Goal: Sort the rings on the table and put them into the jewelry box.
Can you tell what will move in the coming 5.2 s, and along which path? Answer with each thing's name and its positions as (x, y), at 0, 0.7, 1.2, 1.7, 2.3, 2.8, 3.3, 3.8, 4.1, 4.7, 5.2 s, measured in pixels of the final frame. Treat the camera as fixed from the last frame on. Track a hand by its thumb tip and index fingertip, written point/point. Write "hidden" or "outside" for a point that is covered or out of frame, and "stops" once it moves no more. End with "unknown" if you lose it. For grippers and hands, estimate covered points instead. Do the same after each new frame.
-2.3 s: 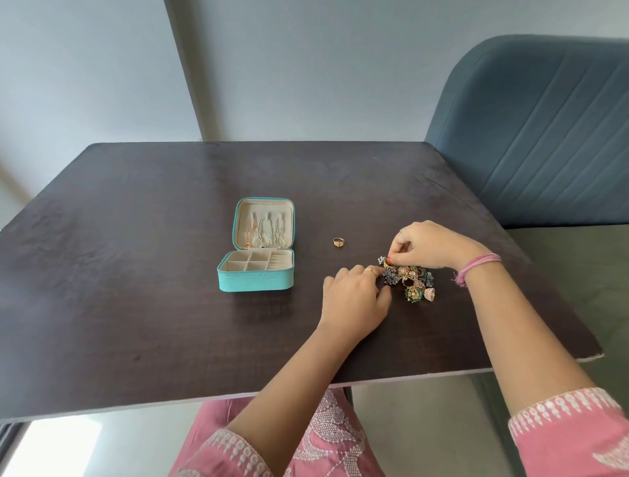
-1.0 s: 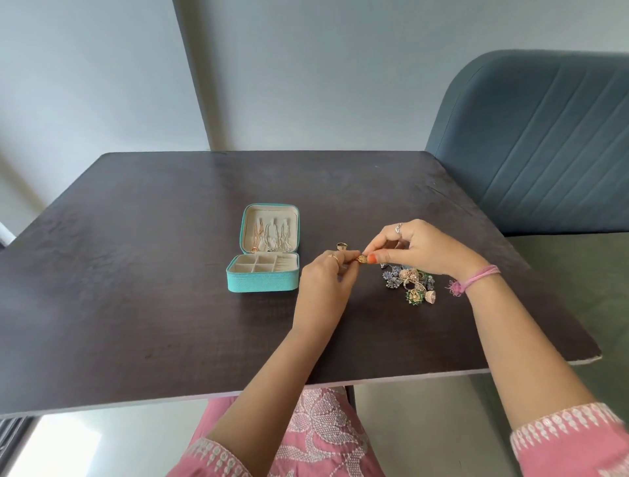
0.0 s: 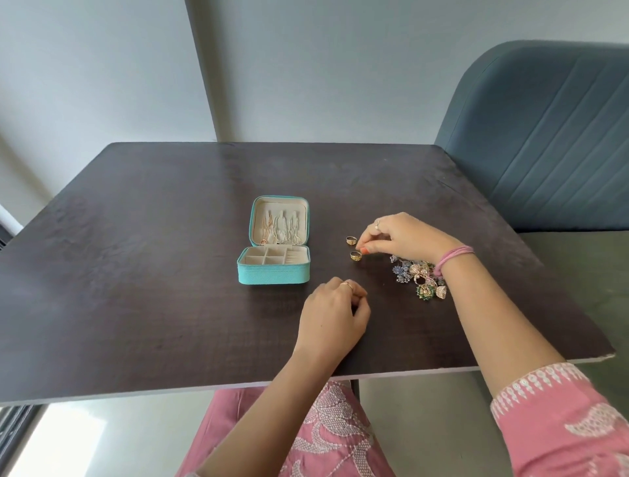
gold ring: hidden (433, 261) (433, 257) (434, 250) (378, 265) (356, 274) stops
left hand: (363, 296)/(365, 294) (409, 287)/(405, 272) (407, 284)/(405, 279) (409, 285)/(408, 275) (410, 311)/(412, 306) (408, 311)/(408, 306) (417, 313)/(408, 289) (430, 311)/(407, 292) (435, 314)/(423, 294) (425, 301)/(418, 281) (426, 278)/(424, 274)
right hand: (362, 248)/(357, 250) (439, 263)/(432, 262) (444, 261)/(437, 258) (435, 249)/(433, 253) (379, 261)/(375, 265) (364, 262)/(358, 267) (460, 280)/(447, 270) (477, 283)/(450, 279) (453, 276)/(441, 264) (420, 274)/(410, 271) (428, 273)/(424, 252)

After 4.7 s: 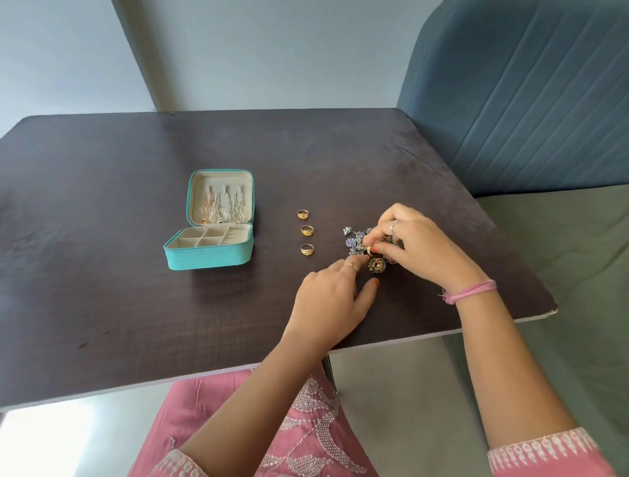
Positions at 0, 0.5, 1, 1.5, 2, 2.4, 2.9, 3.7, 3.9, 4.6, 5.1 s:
gold ring: (370, 249) (373, 242) (349, 259) (311, 269) (312, 268) (312, 268) (312, 268) (312, 268) (309, 268) (307, 269) (308, 261)
left hand: (375, 274)/(370, 253) (376, 250)/(374, 246) (349, 260)/(344, 256) (296, 278)/(295, 271) (371, 286)/(369, 260) (392, 289)/(379, 268) (395, 264)/(368, 230) (310, 296)/(315, 295) (282, 287)/(285, 285) (221, 257)/(209, 244) (221, 284)/(213, 271)
right hand: (373, 246)/(363, 244) (377, 244)/(371, 223) (352, 257)/(348, 256) (314, 262)/(305, 268) (434, 246)/(410, 237) (437, 249)/(408, 241) (420, 252)/(376, 233) (344, 254)/(338, 247) (306, 274)/(305, 264) (307, 268)/(310, 270) (315, 264)/(309, 256)

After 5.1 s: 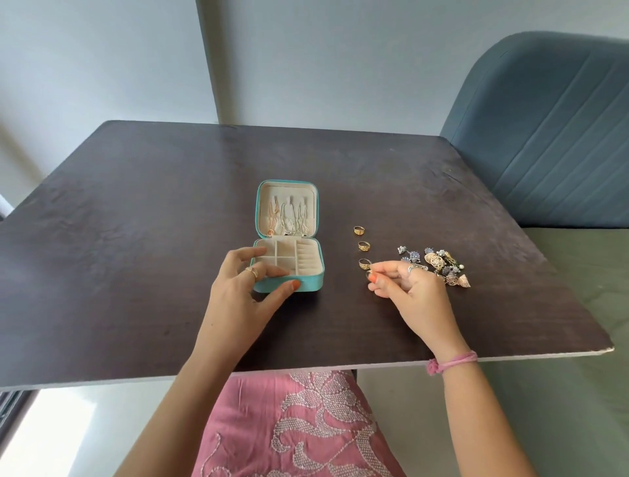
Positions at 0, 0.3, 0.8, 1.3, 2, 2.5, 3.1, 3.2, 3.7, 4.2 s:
teal jewelry box: (288, 240) (292, 252) (295, 257) stops
gold ring: (365, 264) (365, 264) (365, 264) (365, 264) (365, 264) (362, 263) (313, 279) stops
gold ring: (371, 274) (346, 260) (311, 264) (308, 272) stops
left hand: (293, 287)/(285, 275) (294, 316)/(293, 304) (293, 318)/(267, 264) (297, 319)/(255, 245) (299, 319)/(260, 247) (299, 320)/(259, 247) (301, 320)/(261, 248) (300, 321)/(260, 249) (298, 319)/(260, 247) (303, 319)/(261, 247)
right hand: (375, 277)/(370, 269) (352, 264)/(348, 252) (318, 263)/(307, 255) (314, 274)/(309, 268) (351, 246)/(345, 244) (360, 267)/(358, 262) (318, 281)/(315, 278) (316, 283)/(312, 280) (315, 281)/(313, 278) (370, 242)/(357, 237)

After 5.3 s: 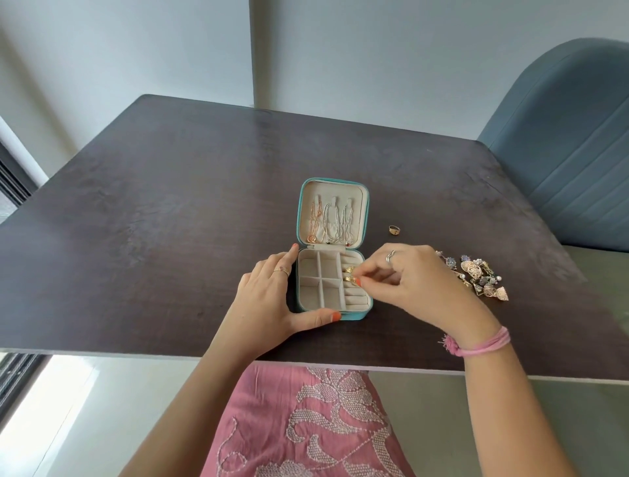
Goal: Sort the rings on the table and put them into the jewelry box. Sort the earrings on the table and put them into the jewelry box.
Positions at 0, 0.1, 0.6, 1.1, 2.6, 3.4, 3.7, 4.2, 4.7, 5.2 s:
gold ring: (394, 230) (394, 230) (394, 230) (394, 230) (351, 291) (351, 294) (357, 289) stops
left hand: (339, 316)/(298, 238) (337, 315)/(298, 238) (340, 316)/(299, 238) (340, 316)/(299, 237) (336, 313)/(299, 237) (339, 314)/(299, 237) (337, 313)/(299, 237) (337, 312)/(298, 236) (336, 313)/(294, 237) (334, 292)/(290, 232)
right hand: (361, 280)/(351, 276) (359, 283)/(348, 277) (353, 286)/(349, 284) (390, 257)/(373, 249) (359, 288)/(347, 280) (358, 303)/(347, 293) (387, 289)/(365, 283) (383, 294)/(357, 289) (371, 293)/(375, 254) (379, 283)/(380, 255)

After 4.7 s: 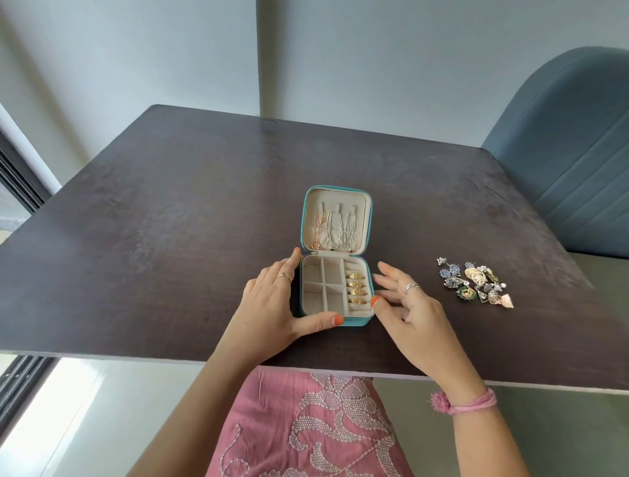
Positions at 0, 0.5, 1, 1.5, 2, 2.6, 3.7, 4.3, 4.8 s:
silver dangling earring: (446, 272) (446, 272) (446, 272) (446, 272) (446, 272) (449, 276) (467, 252) (453, 239) (463, 242)
silver dangling earring: (454, 270) (454, 270) (454, 270) (454, 270) (454, 270) (457, 273) (467, 256) (475, 257) (486, 239)
left hand: (339, 319)/(298, 243) (337, 299)/(294, 239) (369, 262)/(363, 229) (465, 254)/(453, 219) (435, 246)/(441, 241) (444, 266)/(439, 265) (460, 230)/(466, 234) (451, 222)/(463, 222) (457, 219)/(467, 220)
right hand: (373, 299)/(378, 261) (382, 290)/(383, 262) (420, 292)/(419, 265) (495, 277)/(493, 263) (468, 259)/(460, 256) (460, 261)/(449, 260) (482, 236)/(477, 233) (479, 234)/(476, 237) (490, 215)/(481, 213)

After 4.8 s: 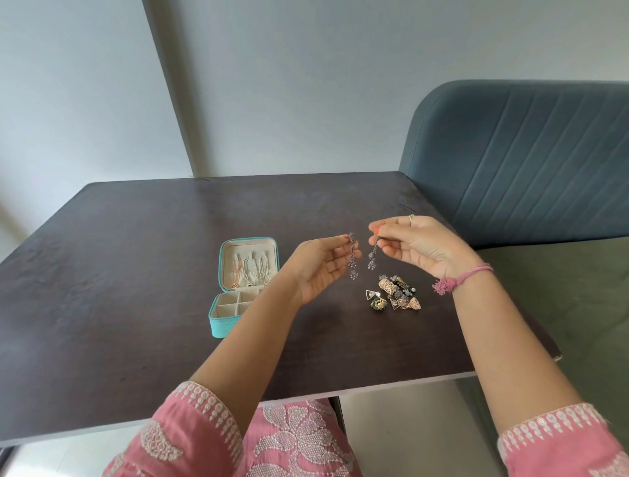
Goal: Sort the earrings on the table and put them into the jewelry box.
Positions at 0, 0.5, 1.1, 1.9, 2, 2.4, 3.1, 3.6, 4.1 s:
silver dangling earring: (353, 259) (353, 257) (355, 254) (313, 249) (308, 250) (307, 255) stops
silver dangling earring: (374, 252) (370, 251) (364, 250) (328, 246) (325, 247) (321, 254) stops
left hand: (350, 239)/(357, 239) (353, 239)/(360, 241) (354, 233)/(363, 231) (314, 231)/(315, 230) (313, 233)/(314, 232) (309, 239)/(310, 239) (297, 255)/(301, 254) (296, 219)/(303, 221) (355, 276)/(366, 281)
right hand: (375, 231)/(369, 230) (367, 229)/(361, 229) (356, 232)/(358, 227) (327, 232)/(325, 228) (325, 235)/(324, 231) (318, 242)/(319, 239) (315, 244)/(317, 248) (348, 224)/(345, 227) (393, 253)/(389, 251)

